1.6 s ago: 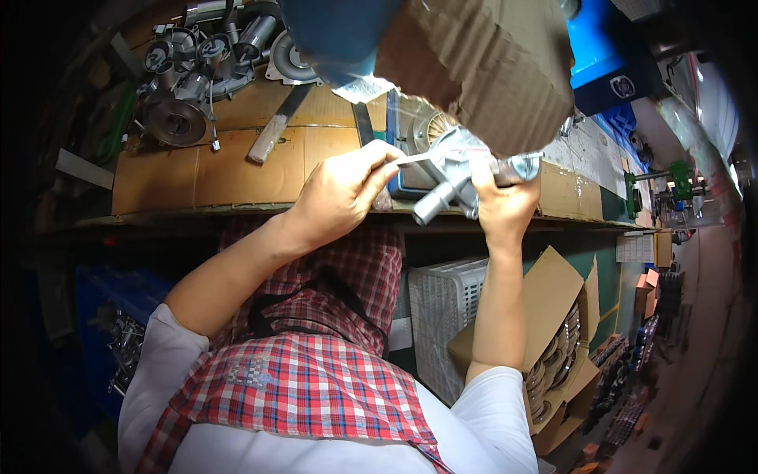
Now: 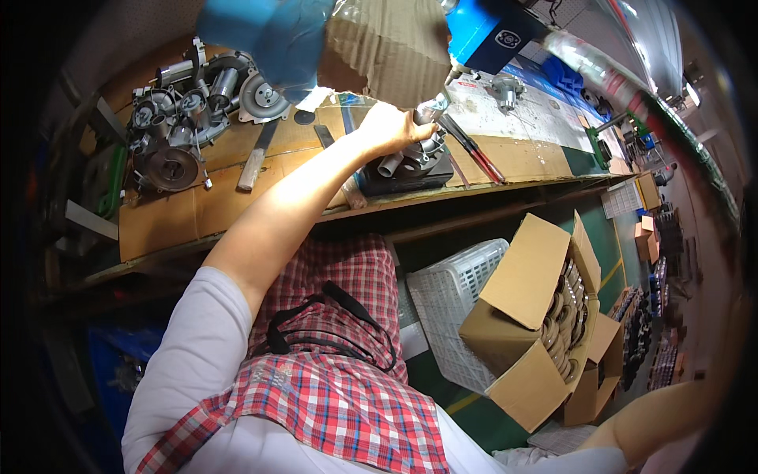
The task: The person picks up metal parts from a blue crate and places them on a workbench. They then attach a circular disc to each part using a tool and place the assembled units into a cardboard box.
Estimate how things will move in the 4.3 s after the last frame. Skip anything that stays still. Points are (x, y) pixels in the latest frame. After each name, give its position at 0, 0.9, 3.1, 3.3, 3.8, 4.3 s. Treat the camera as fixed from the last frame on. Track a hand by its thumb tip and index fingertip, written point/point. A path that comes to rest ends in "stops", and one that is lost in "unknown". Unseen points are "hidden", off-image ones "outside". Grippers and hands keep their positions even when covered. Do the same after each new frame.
silver motor with cast metal housing: (415, 152) (404, 143) (404, 143) (404, 143) (411, 144) (371, 254)
long tape-wrapped press lever: (634, 101) (579, 191) (652, 95) (651, 102) stops
left hand: (433, 132)/(409, 108) (502, 170)/(517, 126) (429, 283)/(464, 283) (329, 248)/(346, 240) (311, 212)/(315, 190) (385, 260)/(389, 236)
right hand: (726, 254)/(727, 250) (585, 302)/(604, 253) unknown

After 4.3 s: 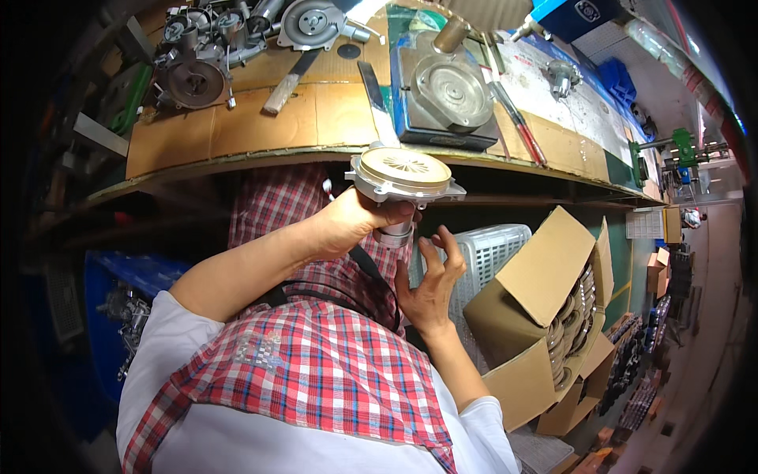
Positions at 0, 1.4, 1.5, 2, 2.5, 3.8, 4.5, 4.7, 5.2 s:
silver motor with cast metal housing: (399, 199) (385, 232) (379, 233) (320, 254) (319, 248) (338, 244) stops
tan finned circular disc: (405, 166) (393, 207) (402, 229) (323, 261) (317, 242) (336, 238) stops
flat steel blade with taped handle: (291, 81) (291, 81) (291, 81) (291, 71) (213, 152) (289, 233) stops
longer flat steel blade with taped handle: (378, 104) (378, 104) (378, 104) (378, 104) (377, 94) (374, 223) (395, 247) (386, 240) (387, 243)
left hand: (411, 212)/(419, 188) (388, 252)/(394, 236) (375, 255)/(389, 238) (284, 94)/(284, 78) (224, 184)/(237, 152) (295, 233)/(283, 238) (303, 234)/(284, 229) stops
right hand: (406, 262)/(423, 238) (435, 253)/(409, 249) (457, 232)/(411, 223) (298, 219)/(312, 212) (379, 108)/(386, 103) (364, 242)/(362, 235) (406, 245)/(412, 247) (392, 233)/(410, 238) (387, 237)/(409, 242)

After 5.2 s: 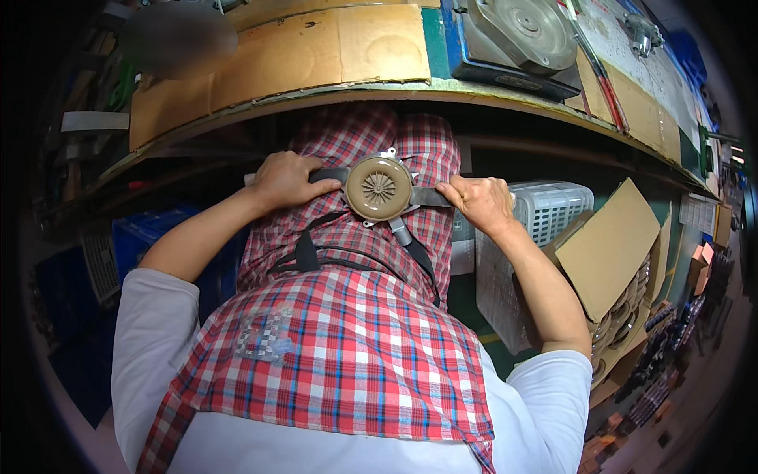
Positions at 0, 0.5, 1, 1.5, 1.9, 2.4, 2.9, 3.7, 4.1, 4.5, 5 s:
silver motor with cast metal housing: (379, 194) (379, 194) (379, 194) (379, 194) (379, 194) (391, 192) (403, 166) (449, 186) (441, 176) (453, 197) (446, 190)
tan finned circular disc: (379, 187) (379, 187) (379, 187) (379, 187) (379, 187) (387, 185) (413, 135) (453, 159) (445, 152) (465, 172) (464, 170)
flat steel blade with taped handle: (320, 177) (325, 176) (325, 176) (329, 173) (305, 76) outside stops
longer flat steel blade with taped handle: (436, 198) (438, 201) (437, 203) (437, 201) (439, 119) (366, 20) stops
left hand: (337, 186)/(314, 174) (342, 187)/(320, 174) (345, 186)/(326, 171) (349, 184)/(334, 169) (316, 88)/(329, 63) (298, 90)/(303, 75) (419, 186)/(430, 153) (463, 213)/(463, 179) (462, 202)/(432, 158) (458, 217)/(443, 170) (441, 205)/(440, 186)
right hand: (437, 188)/(463, 194) (442, 190)/(464, 195) (443, 190)/(466, 197) (445, 188)/(466, 195) (452, 108)/(444, 93) (405, 161)/(419, 146) (517, 111)/(503, 104) (423, 231)/(415, 234) (410, 232)/(418, 223) (464, 220)/(457, 186) (428, 214)/(431, 192)

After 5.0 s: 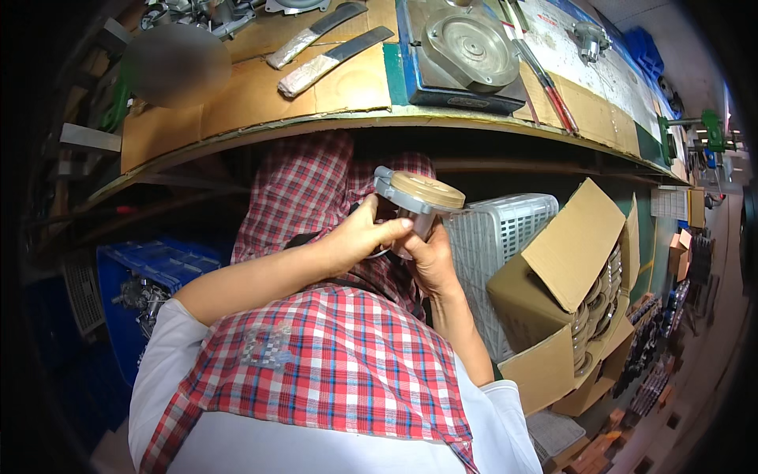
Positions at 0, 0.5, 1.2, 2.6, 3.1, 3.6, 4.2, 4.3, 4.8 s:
silver motor with cast metal housing: (411, 210) (379, 225) (372, 194) (266, 216) (274, 222) (283, 228) (285, 228) (286, 227) (285, 219)
tan finned circular disc: (426, 190) (384, 203) (377, 167) (256, 191) (269, 199) (281, 202) (283, 202) (286, 202) (283, 195)
longer flat steel blade with taped handle: (335, 59) (335, 59) (335, 59) (356, 49) (370, 138) (358, 210) (358, 207) (359, 205) (351, 219)
left hand: (409, 224)/(407, 208) (392, 236)/(397, 223) (387, 217)/(388, 191) (274, 228)/(276, 205) (297, 234)/(297, 219) (300, 243)/(302, 228) (303, 240)/(305, 226) stops
right hand: (397, 235)/(398, 214) (370, 247)/(391, 252) (457, 182)/(449, 160) (291, 61)/(316, 50) (395, 182)/(405, 132) (422, 225)/(381, 201) (420, 220)/(382, 198) (417, 220)/(381, 197) (395, 249)/(367, 209)

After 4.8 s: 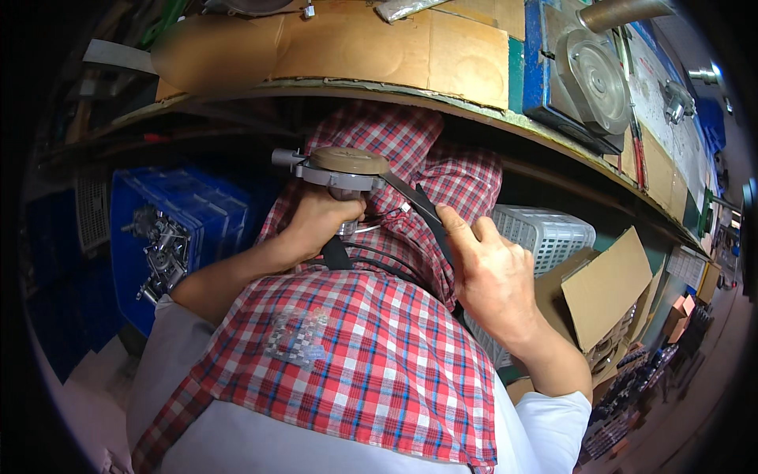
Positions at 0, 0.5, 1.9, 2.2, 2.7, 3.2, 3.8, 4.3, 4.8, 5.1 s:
silver motor with cast metal housing: (343, 185) (343, 178) (394, 179) (417, 193) (411, 201) (386, 195) (393, 203) (394, 203) (403, 205) (407, 200)
tan finned circular disc: (348, 159) (348, 154) (397, 145) (428, 163) (427, 177) (401, 173) (408, 180) (407, 180) (420, 182) (425, 178)
longer flat steel blade with taped handle: (429, 212) (420, 206) (463, 45) stops
red-handled metal tool: (638, 148) (638, 148) (638, 148) (638, 148) (638, 148) (630, 128) (625, 108) (626, 120) (629, 126) (640, 150)
left hand: (360, 207)/(364, 197) (359, 202)/(364, 190) (408, 196)/(417, 180) (434, 210)/(439, 196) (429, 219)/(432, 195) (400, 218)/(404, 192) (408, 222)/(415, 196) (411, 218)/(415, 200) (421, 223)/(423, 203) (426, 220)/(430, 210)
right hand: (463, 254)/(447, 207) (447, 253)/(438, 208) (433, 224)/(428, 210) (424, 239)/(411, 234) (595, 171)/(589, 162) (611, 112)/(617, 114) (615, 100)/(618, 102) (617, 120)/(634, 123) (638, 136)/(643, 133) (624, 153)/(624, 140)

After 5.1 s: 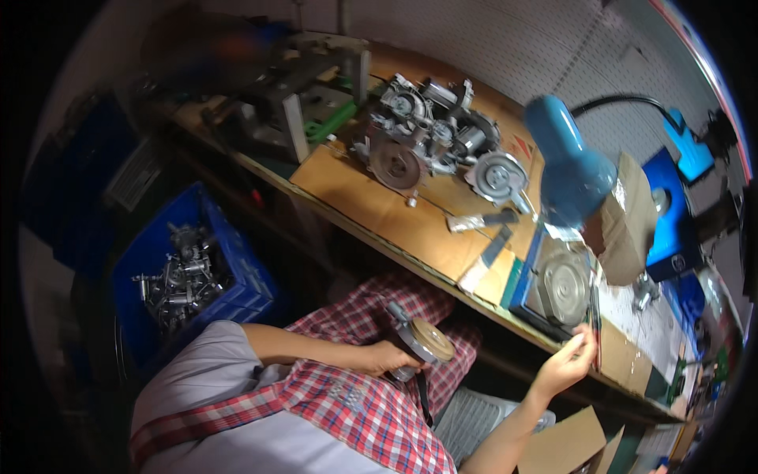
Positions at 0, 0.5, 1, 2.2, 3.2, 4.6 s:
silver motor with cast metal housing: (415, 350) (392, 319) (370, 314) (389, 331) (415, 342) (412, 349)
tan finned circular disc: (432, 339) (403, 303) (382, 302) (401, 314) (428, 330) (430, 343)
small thin metal strip: (587, 325) hidden hidden (435, 338) (450, 350) hidden
left hand: (423, 367)/(427, 362) (405, 348)/(413, 336) (393, 339)/(404, 325) (396, 341)/(403, 337) (420, 363)/(429, 347) (211, 132)/(214, 133)
right hand: (575, 334)/(577, 326) (386, 337)/(398, 303) (358, 329)/(378, 300) (453, 364)/(449, 335) (452, 372)/(458, 343) (478, 375)/(479, 343)

